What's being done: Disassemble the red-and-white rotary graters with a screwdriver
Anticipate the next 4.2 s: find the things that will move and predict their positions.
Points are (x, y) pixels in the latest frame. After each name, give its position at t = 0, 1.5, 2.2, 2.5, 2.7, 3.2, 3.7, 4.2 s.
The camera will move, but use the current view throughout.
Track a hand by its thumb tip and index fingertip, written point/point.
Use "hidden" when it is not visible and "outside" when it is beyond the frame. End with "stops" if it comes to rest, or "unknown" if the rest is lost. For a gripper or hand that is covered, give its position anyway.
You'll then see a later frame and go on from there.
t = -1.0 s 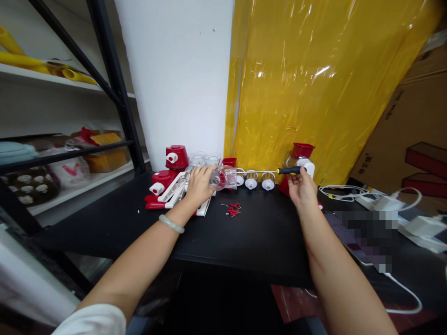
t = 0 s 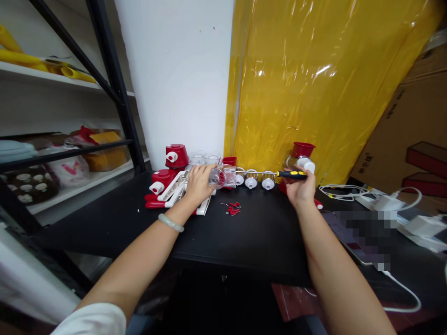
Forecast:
right hand: (306, 168)/(297, 168) (295, 169)/(293, 176) (299, 170)/(294, 169) (298, 167)/(292, 173) (302, 169)/(298, 172) (302, 171)/(300, 172) (301, 173)/(299, 173) (296, 170)/(294, 172)

